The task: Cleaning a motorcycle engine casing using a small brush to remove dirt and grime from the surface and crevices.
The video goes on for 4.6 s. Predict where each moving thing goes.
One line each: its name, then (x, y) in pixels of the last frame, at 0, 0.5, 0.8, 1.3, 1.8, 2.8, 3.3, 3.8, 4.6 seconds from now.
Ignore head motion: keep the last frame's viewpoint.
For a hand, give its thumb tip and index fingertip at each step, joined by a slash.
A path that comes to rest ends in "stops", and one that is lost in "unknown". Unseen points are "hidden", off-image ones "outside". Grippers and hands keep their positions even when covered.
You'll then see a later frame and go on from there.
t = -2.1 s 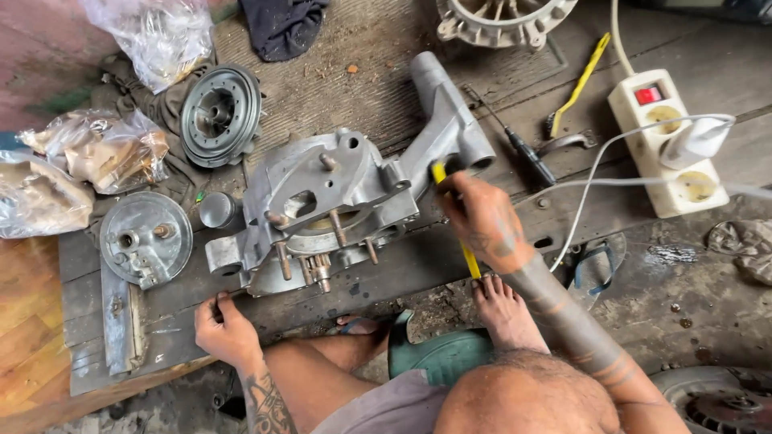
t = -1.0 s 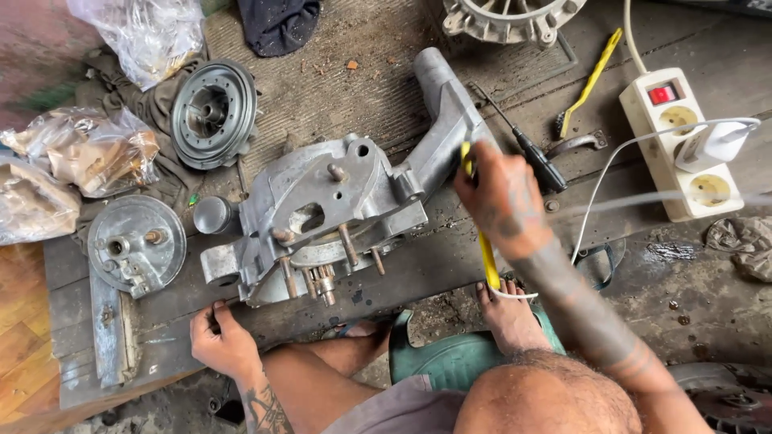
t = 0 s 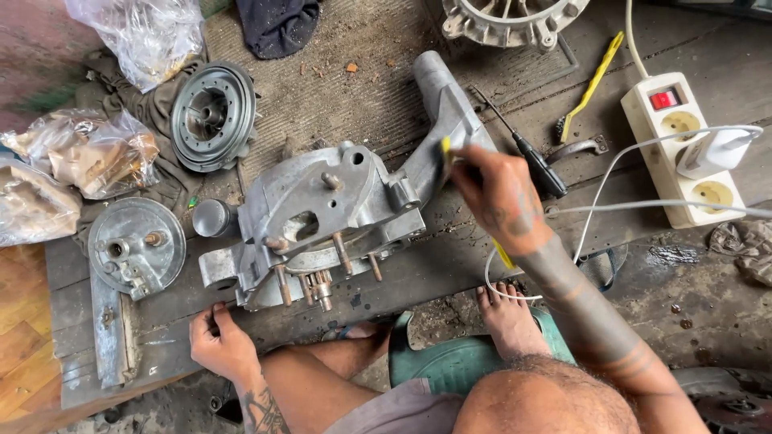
yellow-handled wire brush: (475, 203) (477, 188) (467, 209) (454, 281) (431, 312) (436, 290) (444, 296) (425, 320) (402, 279)
left hand: (219, 306)/(220, 307) (215, 308)/(216, 308) (213, 308)/(215, 308) (212, 308)/(213, 308) (207, 307)/(207, 306) (200, 308)/(209, 309) (201, 306)/(210, 306) (204, 307)/(212, 307) (208, 306)/(217, 307)
right hand: (450, 181)/(447, 163) (448, 182)/(441, 169) (438, 196)/(424, 174) (431, 255)/(417, 228) (407, 278)/(395, 262) (405, 259)/(397, 254) (415, 268)/(401, 262) (411, 320)/(386, 313) (392, 288)/(378, 282)

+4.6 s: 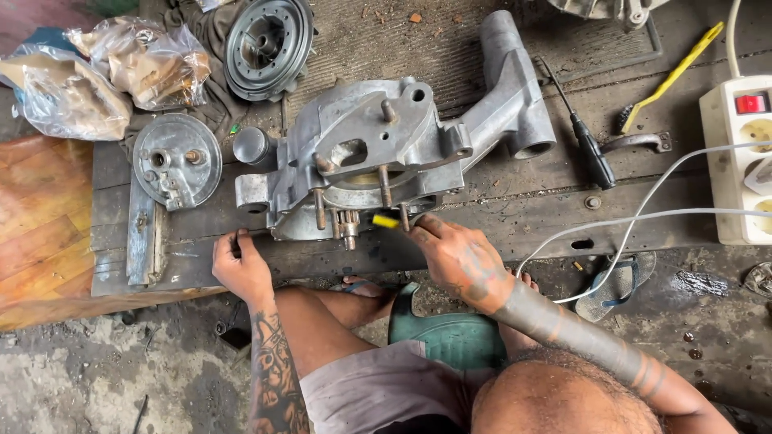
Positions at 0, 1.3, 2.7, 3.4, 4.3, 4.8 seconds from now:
yellow-handled wire brush: (432, 237) (410, 244) (554, 130) (569, 182) (575, 190) (575, 190)
black screwdriver: (584, 137) (584, 137) (584, 137) (584, 137) (608, 158) (656, 210)
right hand: (420, 245)/(407, 237) (406, 259)/(395, 232) (497, 199)/(490, 182) (547, 184)/(545, 176) (619, 143)/(634, 124) (626, 128)/(634, 116)

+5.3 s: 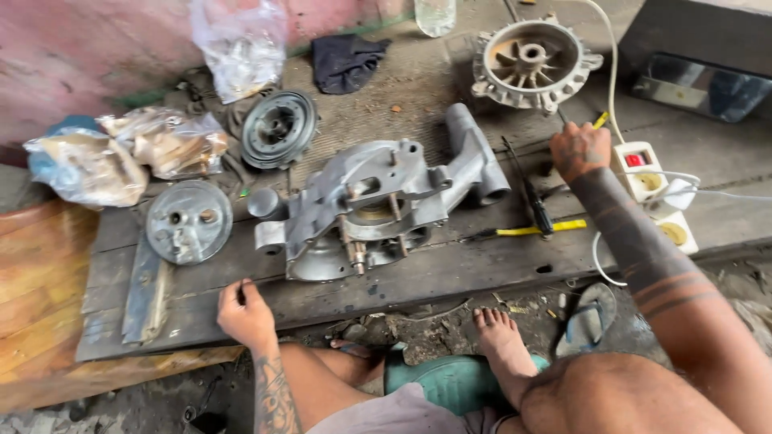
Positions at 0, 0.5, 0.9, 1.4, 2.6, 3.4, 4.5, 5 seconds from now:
yellow-handled wire brush: (585, 136) (557, 144) (501, 173) (499, 179) (479, 167) (469, 169) (461, 172) (468, 171)
left hand: (246, 281)/(249, 283) (250, 279)/(248, 277) (280, 252)/(264, 228) (289, 238)/(303, 215) (274, 236)/(292, 222) (272, 232)/(293, 221) (284, 232)/(296, 220) (281, 231)/(298, 219)
right hand: (566, 147)/(567, 149) (532, 160)/(534, 140) (473, 192)/(468, 181) (468, 188)/(466, 183) (452, 177)/(447, 174) (442, 174)/(449, 166) (449, 183)/(452, 172) (456, 181)/(458, 171)

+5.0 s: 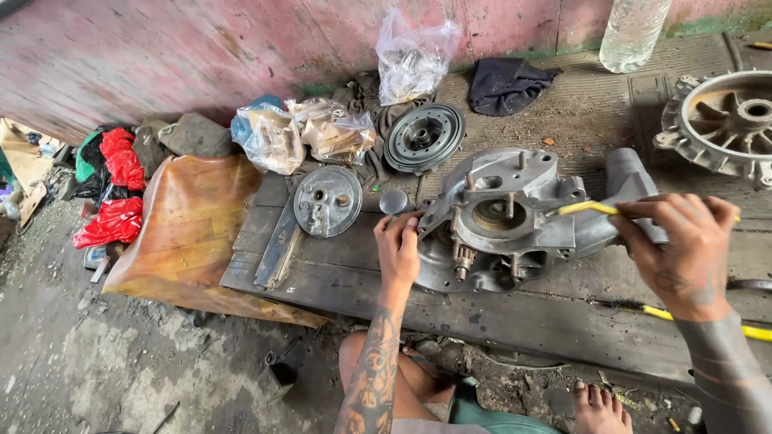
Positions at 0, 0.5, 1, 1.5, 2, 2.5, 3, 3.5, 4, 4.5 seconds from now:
yellow-handled wire brush: (633, 211) (664, 216) (664, 205) (630, 203) (617, 211) (619, 230) (657, 200) (608, 231) (634, 231) (678, 231)
silver engine casing: (513, 215) (504, 214) (506, 211) (506, 205) (497, 211) (491, 213) (491, 215) (495, 217) (499, 214) (502, 216)
right hand: (612, 219)/(619, 209) (632, 215)/(637, 214) (630, 208)/(636, 210) (597, 208)/(599, 202) (588, 208)/(594, 207) (591, 222)/(597, 228) (618, 198)/(625, 196) (594, 230)/(598, 222) (603, 230)/(605, 224) (630, 231)/(632, 216)

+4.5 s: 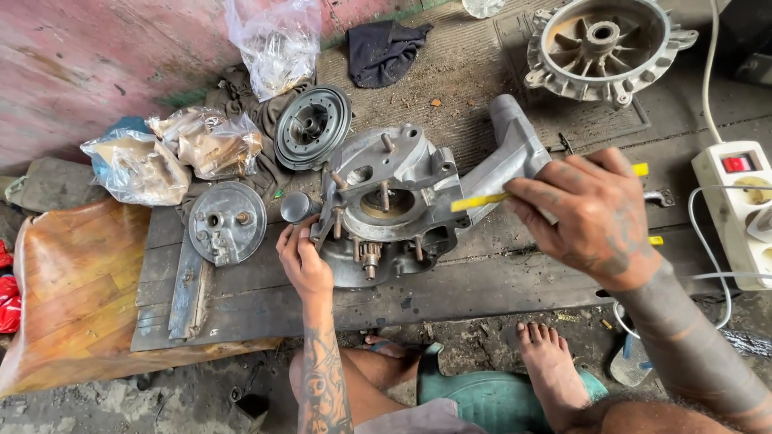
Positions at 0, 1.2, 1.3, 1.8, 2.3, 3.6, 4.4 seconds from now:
yellow-handled wire brush: (549, 188) (542, 210) (549, 207) (546, 207) (547, 205) (505, 213) (549, 201)
left hand: (306, 236)/(323, 219) (320, 242)/(335, 220) stops
right hand: (508, 198)/(507, 182) (509, 226)/(509, 210) (515, 217)/(515, 202) (513, 216)/(513, 204) (510, 212)/(506, 199) (482, 224)/(480, 212) (507, 205)/(509, 205)

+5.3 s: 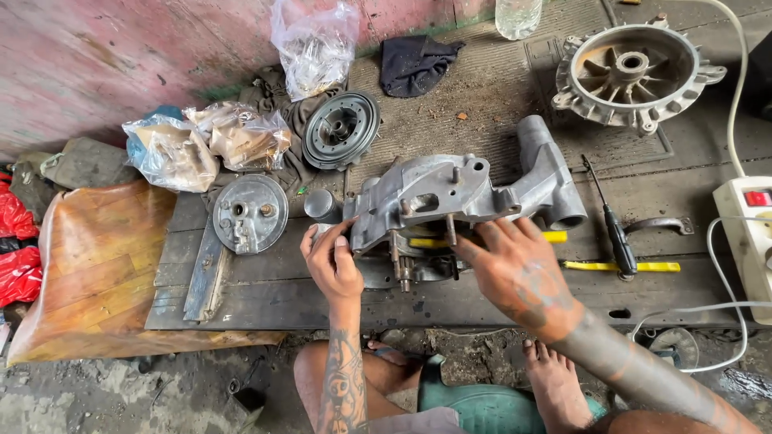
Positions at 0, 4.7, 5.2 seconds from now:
yellow-handled wire brush: (486, 240) (599, 196) (556, 227)
right hand: (471, 243)/(456, 243) (561, 201)/(557, 194) (544, 236)/(528, 222)

